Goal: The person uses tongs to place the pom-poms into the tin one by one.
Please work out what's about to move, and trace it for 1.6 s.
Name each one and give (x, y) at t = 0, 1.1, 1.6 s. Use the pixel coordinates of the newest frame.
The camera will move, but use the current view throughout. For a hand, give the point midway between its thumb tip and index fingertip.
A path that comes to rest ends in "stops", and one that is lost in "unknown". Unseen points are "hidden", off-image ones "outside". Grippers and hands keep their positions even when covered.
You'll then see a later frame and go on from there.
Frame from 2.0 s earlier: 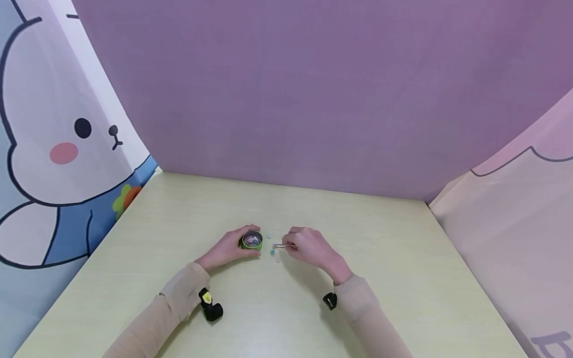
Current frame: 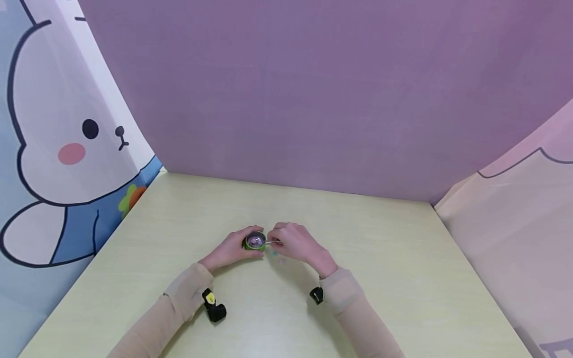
small metal tongs: (270, 242) (275, 243) (282, 248)
right hand: (270, 244) (275, 245) (283, 250)

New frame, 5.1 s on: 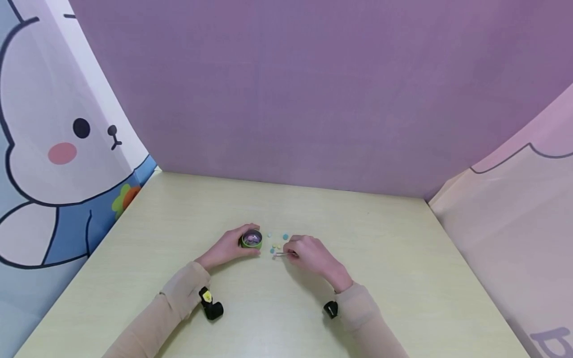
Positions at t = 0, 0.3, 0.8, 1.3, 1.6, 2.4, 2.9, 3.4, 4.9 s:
small metal tongs: (285, 254) (282, 251) (281, 249) (278, 246) (275, 243) (268, 240) (265, 240) (264, 240) (280, 244)
small light pink pom-pom: (275, 255) (272, 252) (271, 249) (268, 246) (265, 244) (258, 241) (255, 241) stops
right hand: (286, 256) (285, 253) (282, 250) (279, 247) (277, 245) (268, 241) (266, 242) (267, 243) (281, 246)

